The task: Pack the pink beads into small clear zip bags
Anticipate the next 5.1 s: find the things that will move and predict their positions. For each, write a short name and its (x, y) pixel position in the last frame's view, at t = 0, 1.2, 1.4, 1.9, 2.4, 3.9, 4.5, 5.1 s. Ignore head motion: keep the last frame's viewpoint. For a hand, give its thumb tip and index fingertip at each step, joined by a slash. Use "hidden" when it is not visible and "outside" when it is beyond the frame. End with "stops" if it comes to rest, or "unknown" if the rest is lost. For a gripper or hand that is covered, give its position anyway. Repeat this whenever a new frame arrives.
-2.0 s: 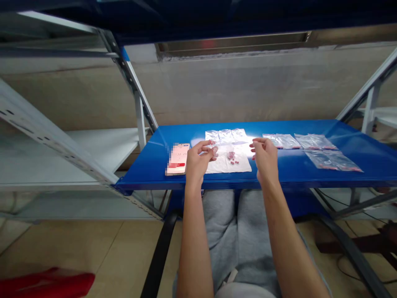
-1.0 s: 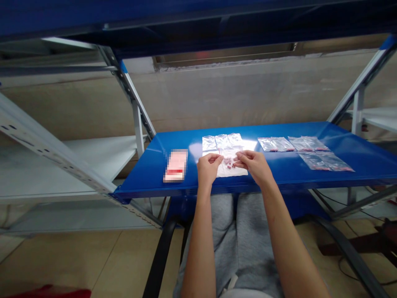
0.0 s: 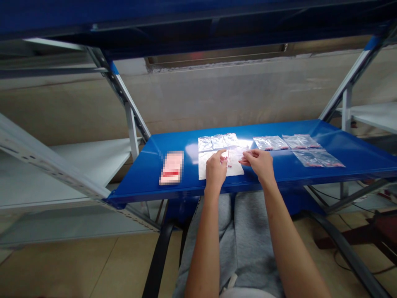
left hand: (224, 162)/(228, 150) (184, 154)/(186, 152) (184, 160)/(186, 158) (185, 161)/(183, 162) (209, 149)/(211, 150) (218, 155)/(222, 157) (218, 156)/(223, 154) (230, 150)/(231, 146)

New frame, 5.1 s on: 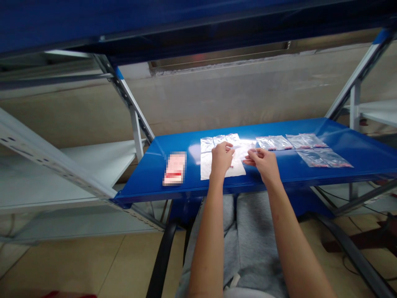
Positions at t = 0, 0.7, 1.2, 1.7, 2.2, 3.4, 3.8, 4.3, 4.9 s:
left hand: (232, 151)/(233, 147) (233, 157)/(227, 153) (229, 159)/(234, 158) stops

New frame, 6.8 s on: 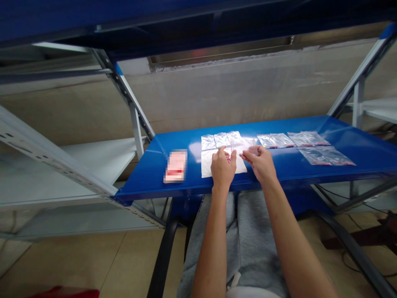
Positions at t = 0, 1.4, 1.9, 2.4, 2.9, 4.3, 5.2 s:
clear zip bag: (240, 150) (239, 157) (239, 159) (237, 145) (238, 133) (234, 135) (234, 135)
clear zip bag: (265, 141) (265, 141) (265, 141) (265, 141) (265, 141) (270, 146) (232, 136)
left hand: (234, 152)/(228, 147) (232, 161)/(230, 162) (230, 156)/(231, 157) (242, 151)/(231, 142) (229, 135)/(232, 128) (260, 148)/(264, 151) (229, 142)/(224, 142)
right hand: (242, 151)/(249, 151) (246, 150)/(245, 145) (246, 155)/(245, 151) (244, 146)/(251, 144) (243, 134)/(240, 134) (273, 152)/(270, 150) (234, 132)/(240, 126)

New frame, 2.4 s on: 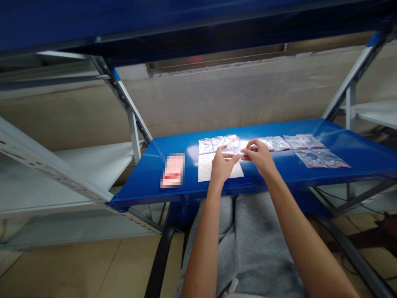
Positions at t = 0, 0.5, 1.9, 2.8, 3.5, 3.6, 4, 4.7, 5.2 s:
clear zip bag: (233, 149) (235, 137) (231, 139) stops
clear zip bag: (263, 142) (263, 142) (267, 149) (228, 141) (221, 164) (221, 164) (223, 162) stops
left hand: (239, 155)/(228, 146) (227, 139)/(229, 132) (257, 152)/(261, 154) (226, 147)/(221, 146) (215, 154)/(215, 157) (214, 154)/(214, 159) (216, 156)/(215, 155) (213, 156)/(210, 152) (215, 159)/(208, 150)
right hand: (241, 150)/(248, 148) (240, 138)/(237, 138) (270, 155)/(267, 153) (231, 136)/(236, 130) (232, 157)/(236, 156) (233, 157)/(238, 157) (234, 155)/(237, 155) (232, 158)/(235, 156) (234, 154)/(236, 155)

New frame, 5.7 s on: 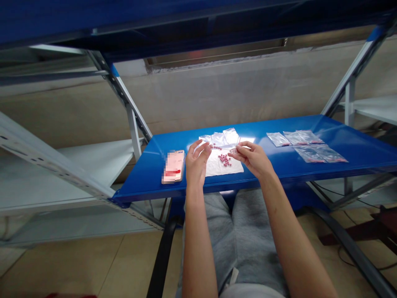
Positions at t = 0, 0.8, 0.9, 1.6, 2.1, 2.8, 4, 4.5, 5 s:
clear zip bag: (223, 147) (232, 150) (232, 150) (227, 155) (229, 154) (231, 156) (226, 155) (225, 155) (233, 151)
left hand: (210, 146)/(202, 141) (234, 152)/(238, 144) (233, 151)/(237, 145) (224, 153)/(226, 153) (222, 152)/(228, 153) (225, 154)/(235, 154) (222, 153)/(226, 149) (218, 154)/(220, 148) (225, 148)/(223, 142)
right hand: (235, 146)/(239, 148) (232, 144)/(237, 146) (232, 144)/(236, 147) (229, 152)/(231, 155) (234, 154)/(235, 158) (233, 154)/(236, 158) (231, 147)/(233, 145) (232, 148)/(236, 150) (239, 148)/(244, 149)

